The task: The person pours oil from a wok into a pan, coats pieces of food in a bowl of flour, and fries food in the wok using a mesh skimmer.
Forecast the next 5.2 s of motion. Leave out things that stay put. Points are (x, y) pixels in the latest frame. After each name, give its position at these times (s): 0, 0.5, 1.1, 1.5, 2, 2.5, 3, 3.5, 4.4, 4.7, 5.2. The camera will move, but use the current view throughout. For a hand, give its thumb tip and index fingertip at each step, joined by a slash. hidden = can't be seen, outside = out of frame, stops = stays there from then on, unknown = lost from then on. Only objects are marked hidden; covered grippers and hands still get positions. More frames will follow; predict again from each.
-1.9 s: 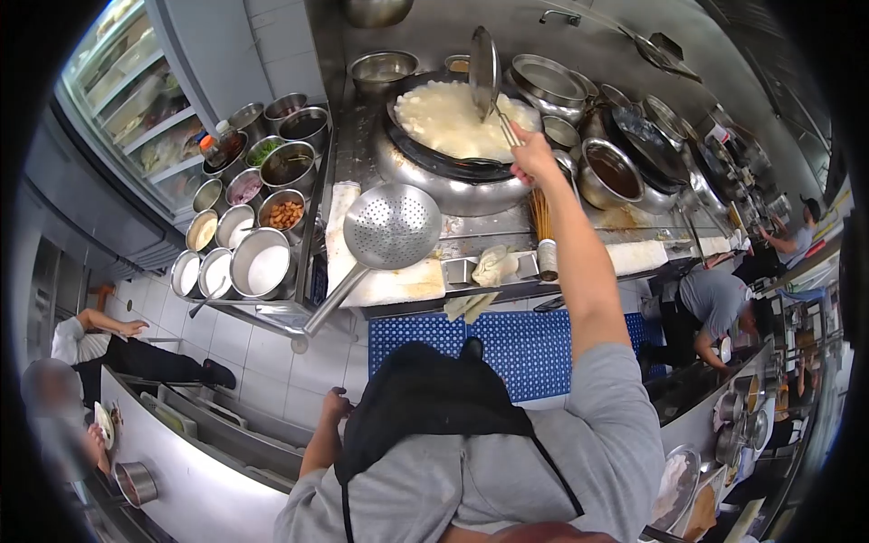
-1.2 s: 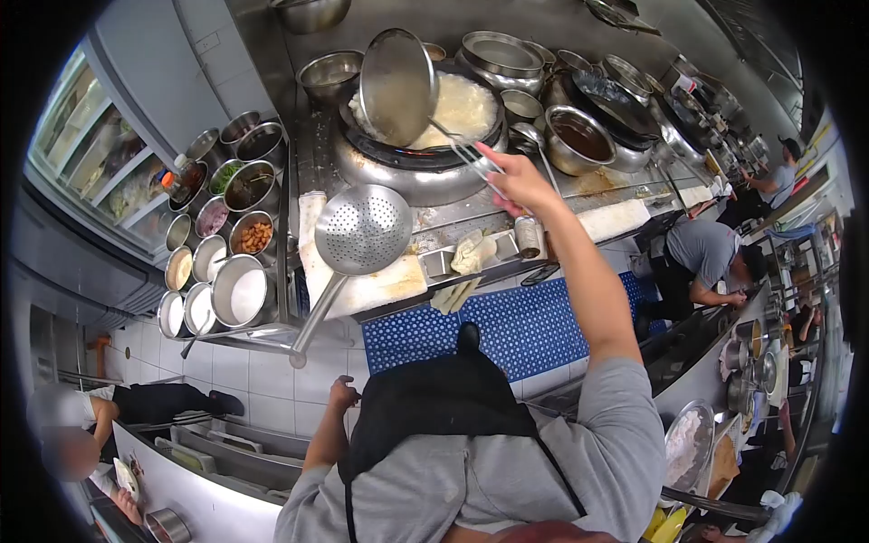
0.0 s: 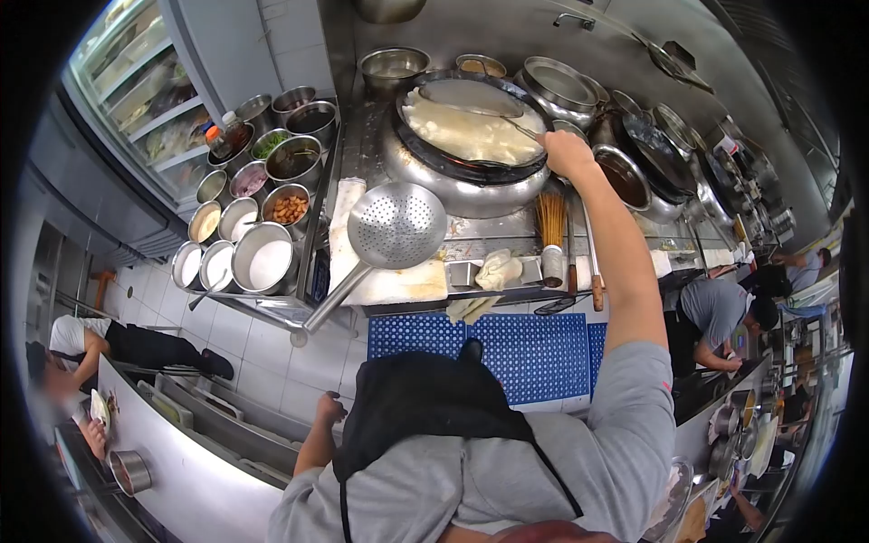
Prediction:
round wire mesh skimmer: (471, 98) (502, 92) (463, 98) (526, 76) (434, 80) (462, 96) (456, 96) (493, 106) (555, 54) (534, 81) (544, 114)
left hand: (341, 409)/(336, 393) (348, 383)/(345, 367) (344, 379)/(345, 364) (346, 381)/(344, 365) (348, 384)/(346, 369) (347, 380)/(344, 365) (344, 387)/(340, 376) (351, 377)/(351, 365) (385, 369)/(384, 360) (354, 350)/(354, 342) (343, 389)/(339, 376)
right hand: (555, 153)/(543, 140) (596, 185)/(585, 165) (557, 206)/(547, 185) (587, 196)/(581, 179) (510, 192)/(503, 172) (516, 190)/(511, 177) (504, 188)/(496, 178) (560, 200)/(547, 191) (590, 144)/(586, 133) (575, 184)/(574, 170) (556, 200)/(547, 202)

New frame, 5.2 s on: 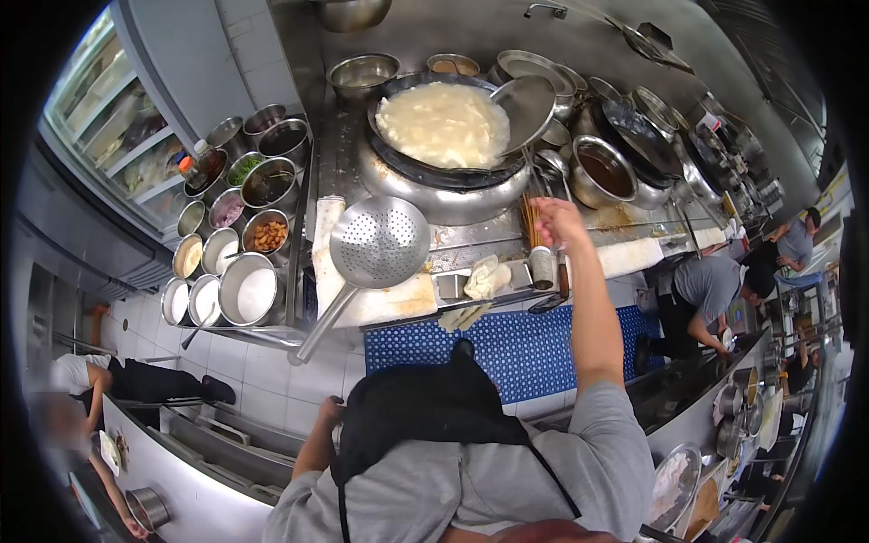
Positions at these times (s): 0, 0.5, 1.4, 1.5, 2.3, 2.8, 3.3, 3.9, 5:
round wire mesh skimmer: (521, 114) (499, 114) (452, 62) (451, 56) (481, 104) (457, 78) (414, 77) (506, 90) (465, 73)
left hand: (344, 407)/(339, 395) (350, 388)/(349, 376) (336, 411)/(335, 399) (337, 416)/(335, 404) (340, 395)/(336, 380) (335, 400)/(328, 386) (335, 420)/(333, 408) (340, 386)/(338, 371) (338, 396)/(333, 380)
right hand: (540, 203)/(531, 206) (538, 192)/(526, 196) (513, 171)/(513, 186) (511, 166)/(511, 181) (539, 224)/(531, 227) (501, 164)/(498, 173) (460, 177)/(456, 185) (559, 228)/(555, 234) (524, 176)/(526, 175)

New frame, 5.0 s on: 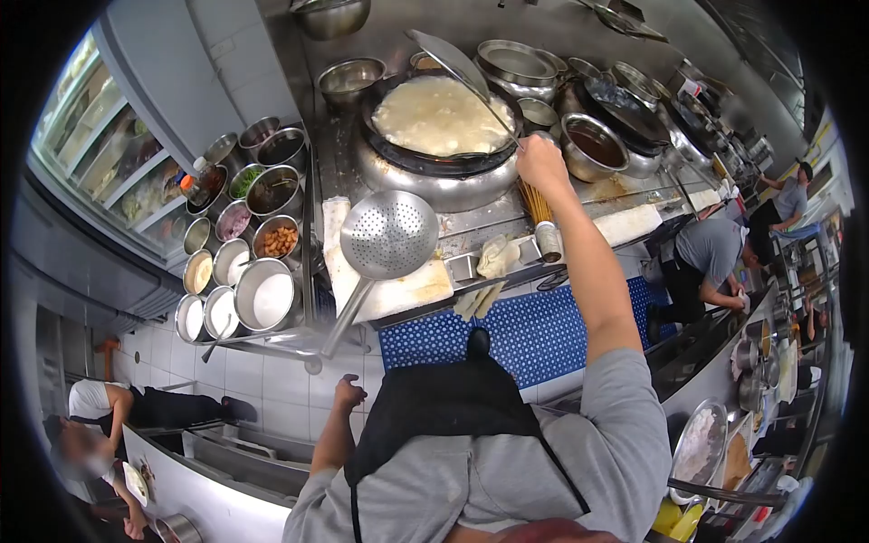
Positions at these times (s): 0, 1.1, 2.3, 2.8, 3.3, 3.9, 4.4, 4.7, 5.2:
round wire mesh skimmer: (451, 65) (461, 86) (454, 116) stops
long pale yellow cloth: (477, 301) (477, 301) (495, 319) (478, 310) (480, 310) (475, 299) stops
left hand: (363, 394)/(356, 379) (362, 402)/(365, 393) (506, 315)/(502, 313) (477, 307)/(482, 308) (498, 315)/(503, 317) (434, 346)/(434, 337) (470, 354)/(466, 351) (590, 352)/(590, 351) (719, 385)/(720, 385)
right hand: (522, 153)/(523, 152) (518, 181)/(510, 184) (531, 329)/(529, 324) (483, 313)/(482, 316) (487, 316)/(488, 314) (517, 389)/(516, 388) (641, 408)/(644, 403) (697, 417)/(704, 414) (690, 427)/(696, 427)

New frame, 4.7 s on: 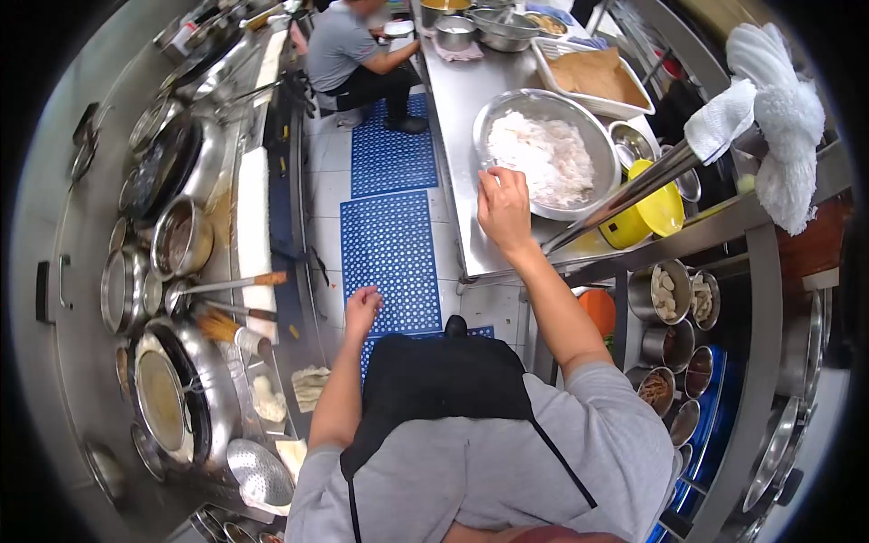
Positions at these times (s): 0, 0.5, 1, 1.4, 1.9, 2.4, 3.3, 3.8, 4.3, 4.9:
long pale yellow cloth: (311, 387) (311, 387) (311, 387) (311, 387) (311, 387) (311, 387) (311, 387) (311, 387) (311, 387) (340, 394)
white plastic basket lined with brown paper: (595, 76) (595, 76) (591, 69) (576, 74) (535, 64) (526, 67) (536, 74) (526, 72) stops
left hand: (376, 297)/(376, 290) (462, 115)/(463, 112) (537, 76)/(558, 67) (520, 77)/(532, 71) (476, 79)/(487, 72) (522, 74)/(538, 57) (536, 92)/(556, 75) (387, 235)/(383, 231) (350, 415)/(343, 418) (334, 400)/(338, 392)
right hand: (483, 190)/(482, 177) (501, 189)/(505, 178) (503, 209)/(505, 192) (503, 207)/(505, 191) (501, 207)/(505, 190) (503, 205)/(506, 189) (500, 203)/(505, 187) (480, 218)/(476, 205) (439, 289)/(442, 283) (381, 360)/(390, 357)

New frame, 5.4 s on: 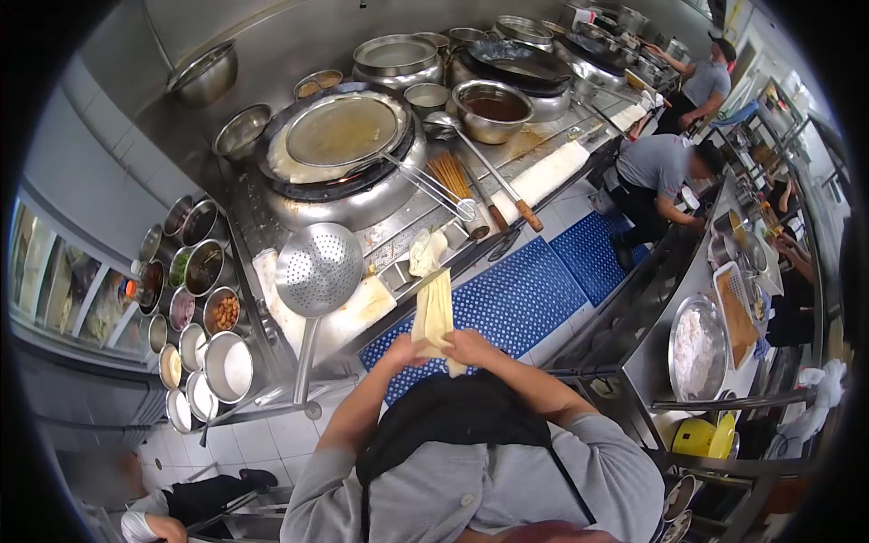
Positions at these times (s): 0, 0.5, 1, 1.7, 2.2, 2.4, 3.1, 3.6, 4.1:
round wire mesh skimmer: (342, 132) (342, 132) (342, 132) (342, 132) (342, 132) (340, 134) (371, 43) (374, 79) (372, 98)
long pale yellow cloth: (436, 319) (431, 308) (427, 298) stops
left hand: (425, 338)/(427, 343) (397, 336)/(396, 356) (435, 510)/(488, 492) (430, 301)/(437, 308) (372, 423)/(372, 427) (385, 393)/(382, 397) (428, 399)/(427, 394) (421, 402)/(417, 404) (406, 425)/(404, 428)
right hand: (444, 349)/(453, 346) (534, 385)/(538, 388) (502, 359)/(507, 367) (519, 376)/(520, 380) (492, 217)/(488, 213) (459, 192)/(442, 193) (457, 129)/(449, 124) (451, 134)/(445, 137) (443, 148)/(437, 154)

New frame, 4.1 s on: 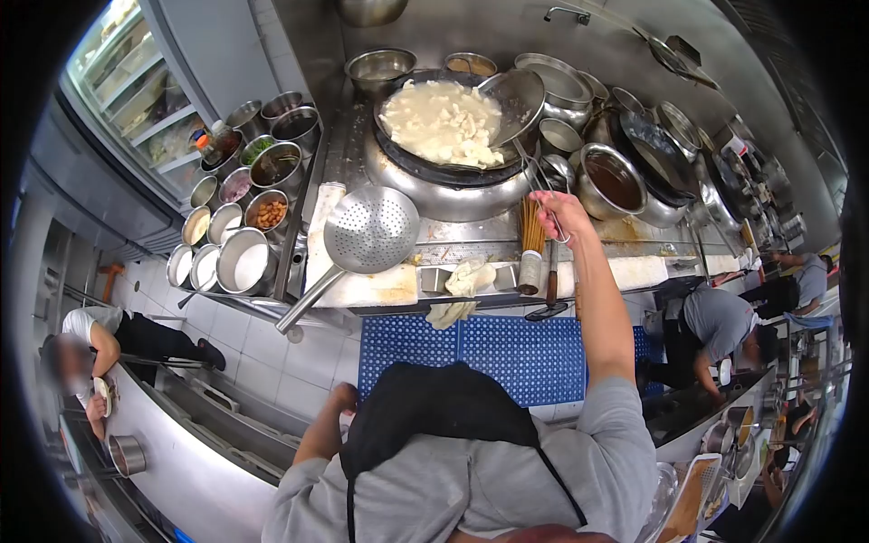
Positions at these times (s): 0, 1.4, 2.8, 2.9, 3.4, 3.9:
round wire mesh skimmer: (509, 109) (516, 99) (470, 70) (467, 77) (573, 66) (555, 57)
left hand: (358, 402)/(355, 403) (385, 310)/(397, 287) (352, 396)/(352, 388) (352, 392)/(352, 386) (380, 368)/(377, 364) (382, 398)/(386, 396)
right hand: (543, 197)/(534, 198) (542, 193)/(538, 197) (521, 180)/(516, 191) (520, 187)/(517, 201) (596, 171)/(591, 179) (589, 170)/(591, 168)

